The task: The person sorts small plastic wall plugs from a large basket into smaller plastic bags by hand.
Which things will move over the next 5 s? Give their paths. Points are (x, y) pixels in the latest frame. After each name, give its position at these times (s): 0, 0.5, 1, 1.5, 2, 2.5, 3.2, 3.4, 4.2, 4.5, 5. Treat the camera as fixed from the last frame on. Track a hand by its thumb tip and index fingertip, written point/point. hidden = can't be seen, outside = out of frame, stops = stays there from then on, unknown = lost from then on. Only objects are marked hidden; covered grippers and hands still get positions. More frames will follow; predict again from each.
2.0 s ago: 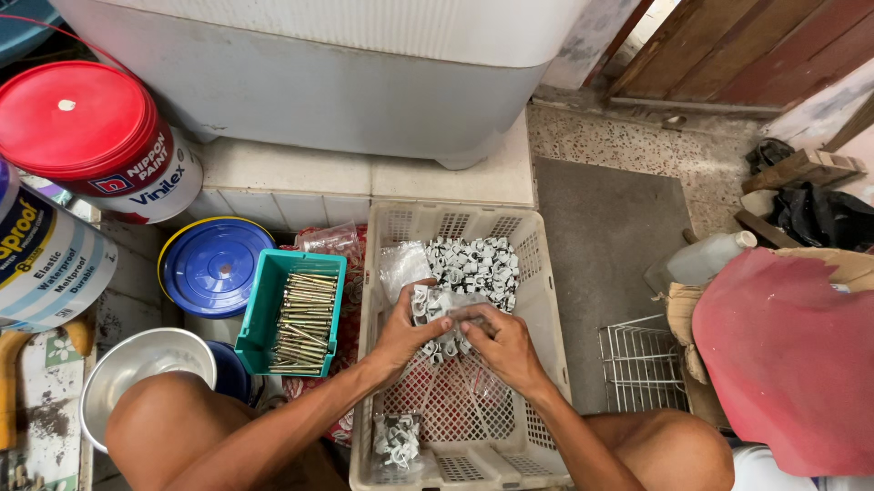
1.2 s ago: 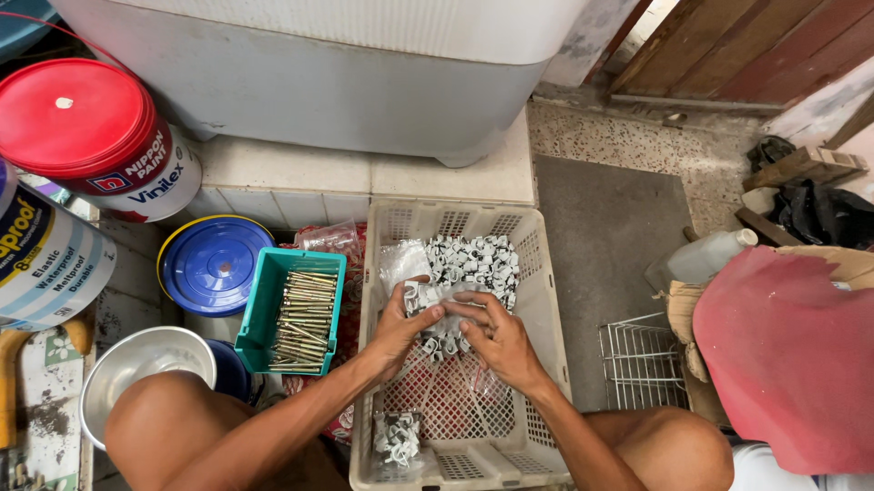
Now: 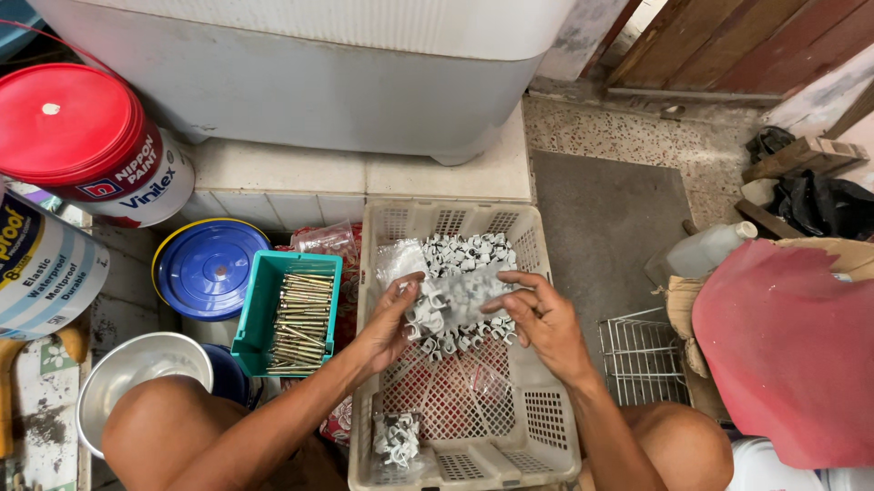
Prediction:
clear plastic bag of white clips: (453, 300) (454, 300) (467, 309) (487, 320) (458, 290) (452, 293) (447, 292) (452, 291) (456, 311) (452, 309) (455, 326)
small white plastic clip: hidden hidden hidden hidden hidden hidden (503, 283) (521, 277) hidden hidden hidden
left hand: (415, 285)/(422, 281) (414, 283)/(419, 274) (431, 300)/(465, 316) (454, 337)/(467, 318) (419, 282)/(428, 285) (409, 283)/(417, 283) (407, 285)/(412, 281) (408, 284)/(410, 283) (424, 301)/(426, 298) (423, 296)/(429, 293) (429, 304)/(437, 300)
right hand: (509, 301)/(503, 275) (518, 310)/(517, 301) (497, 311)/(501, 310) (536, 279)/(536, 281) (577, 259)/(573, 253) (475, 353)/(476, 336) (501, 295)/(511, 281) (522, 286)/(531, 275) (505, 311)/(496, 311) (521, 320)/(480, 317) (479, 371)/(460, 338)

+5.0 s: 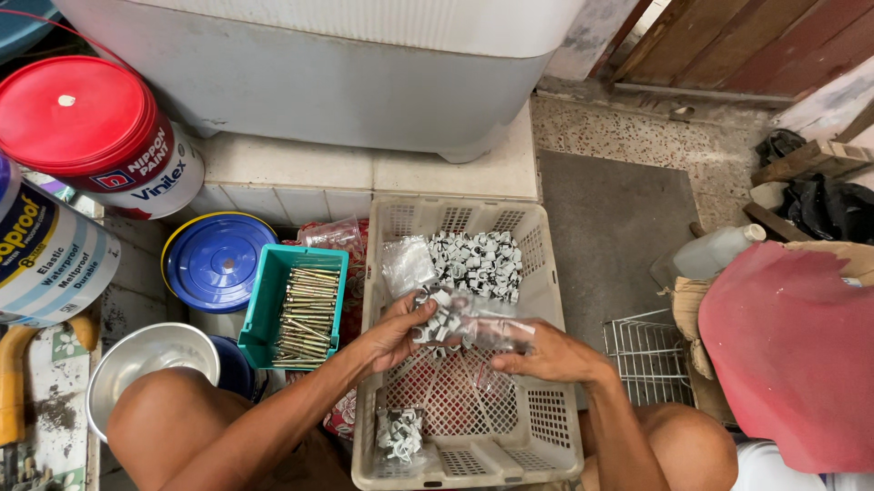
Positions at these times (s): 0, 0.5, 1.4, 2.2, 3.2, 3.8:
clear plastic bag of white clips: (462, 322) (461, 317) (458, 318) (457, 287) (456, 287) (457, 295)
small white plastic clip: hidden hidden hidden hidden (490, 313) (549, 283)
left hand: (436, 300)/(443, 296) (433, 301)/(445, 293) (431, 294)/(434, 291) (418, 278)/(429, 274) (415, 281)/(424, 277) (415, 285)/(423, 285)
right hand: (485, 367)/(466, 334) (487, 342)/(460, 327) (498, 341)/(482, 314) (586, 266)/(576, 265) (482, 321)/(481, 312) (559, 279)/(562, 270)

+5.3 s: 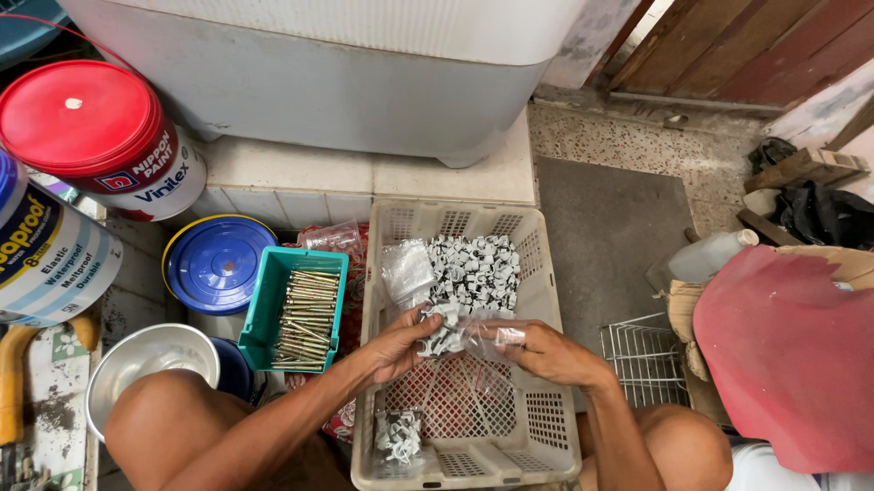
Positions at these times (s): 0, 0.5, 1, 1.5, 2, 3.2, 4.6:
clear plastic bag of white clips: (462, 333) (460, 314) (462, 299) (454, 293) (456, 308) (459, 310) (453, 320)
left hand: (440, 315)/(447, 309) (429, 304)/(431, 292) (424, 297)/(426, 285) (417, 286)/(427, 275) (417, 297)/(427, 287) (423, 293)/(430, 285) (434, 304)/(438, 291)
right hand: (495, 349)/(463, 333) (514, 321)/(489, 302) (510, 310)/(505, 304) (483, 322)/(481, 311) (468, 352)/(467, 348) (523, 301)/(524, 293) (493, 340)/(463, 314)

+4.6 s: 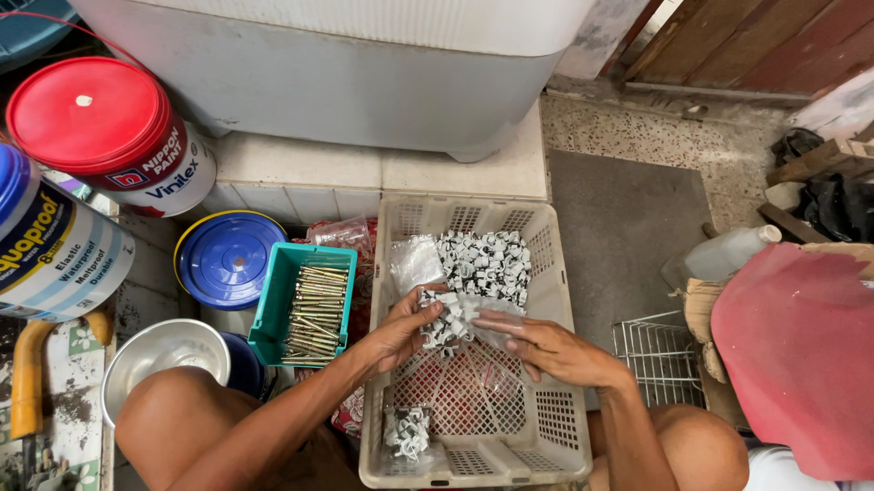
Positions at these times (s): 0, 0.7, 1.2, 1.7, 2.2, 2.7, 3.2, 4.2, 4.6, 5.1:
clear plastic bag of white clips: (462, 319) (466, 322) (466, 319) (465, 305) (460, 289) (460, 285) (456, 293) (461, 307) (460, 316) (461, 321)
small white plastic clip: hidden hidden hidden hidden hidden hidden (496, 284) (496, 305) hidden hidden
left hand: (442, 302)/(447, 288) (438, 303)/(447, 295) (432, 300)/(445, 295) (426, 285)/(443, 281) (411, 277)/(423, 274) (408, 272)/(427, 276) (413, 278)/(419, 282) (420, 285)/(433, 285) (424, 292)/(435, 287) (437, 309)/(438, 291)
right hand: (502, 341)/(471, 314) (503, 343)/(474, 304) (506, 331)/(471, 304) (562, 283)/(555, 267) (464, 346)/(454, 337) (461, 340)/(455, 335) (488, 286)/(490, 280) (515, 310)/(498, 303) (515, 328)/(489, 301) (491, 344)/(469, 320)

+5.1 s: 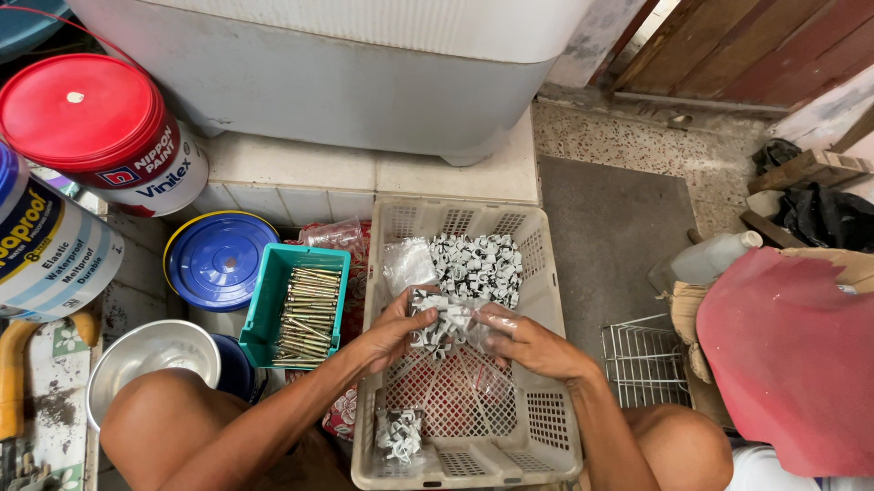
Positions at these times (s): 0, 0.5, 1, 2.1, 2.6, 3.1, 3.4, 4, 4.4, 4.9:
clear plastic bag of white clips: (455, 321) (453, 318) (451, 315) (450, 296) (450, 290) (447, 289) (448, 287) (455, 297) (457, 307) (460, 323)
small white plastic clip: hidden hidden hidden hidden hidden hidden hidden (518, 296) (499, 304) (506, 324)
left hand: (431, 308)/(432, 291) (429, 306)/(429, 292) (432, 307)/(431, 286) (422, 287)/(421, 272) (411, 280)/(416, 270) (405, 279)/(412, 269) (407, 277)/(415, 269) (418, 285)/(426, 278) (424, 295)/(430, 286) (433, 307)/(440, 296)
right hand: (485, 343)/(463, 319) (481, 332)/(457, 307) (472, 331)/(457, 307) (492, 316)/(488, 307) (507, 295)/(507, 284) (487, 332)/(479, 325) (486, 328)/(486, 325) (537, 298)/(539, 288) (516, 302)/(515, 293) (503, 332)/(488, 318)

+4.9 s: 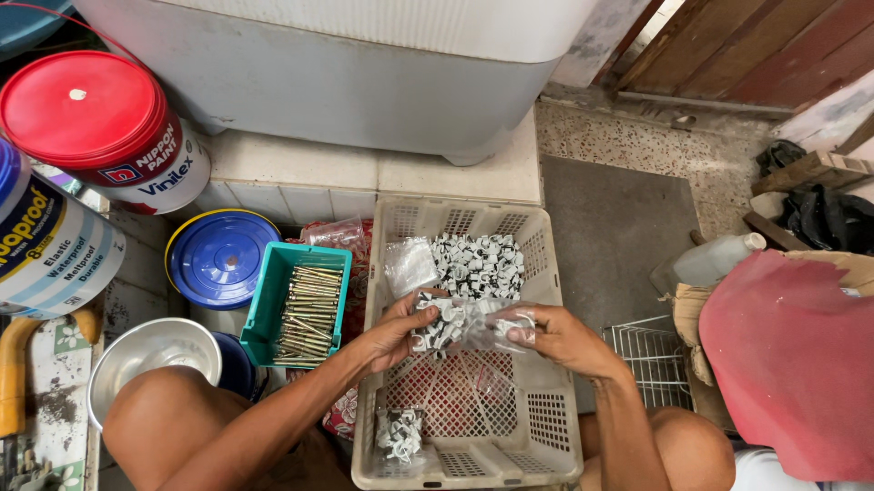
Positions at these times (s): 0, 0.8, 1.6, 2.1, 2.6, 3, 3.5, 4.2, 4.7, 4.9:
clear plastic bag of white clips: (462, 325) (459, 329) (452, 326) (453, 329) (461, 324) (457, 309) (474, 325) (470, 311) (467, 294) (461, 276)
left hand: (434, 308)/(442, 296) (438, 318)/(445, 301) (433, 318)/(452, 291) (433, 320)/(457, 292) (432, 313)/(451, 297) (423, 293)/(442, 287) (475, 384)/(457, 297) (455, 324)/(450, 306) (442, 300)/(433, 281) (428, 285)/(425, 270)
right hand: (506, 333)/(490, 320) (505, 342)/(485, 330) (507, 330)/(477, 303) (495, 335)/(467, 309) (498, 335)/(474, 306) (495, 320)/(491, 309) (508, 301)/(506, 302) (519, 311)/(519, 281) (551, 307)/(578, 255) (578, 273)/(592, 250)

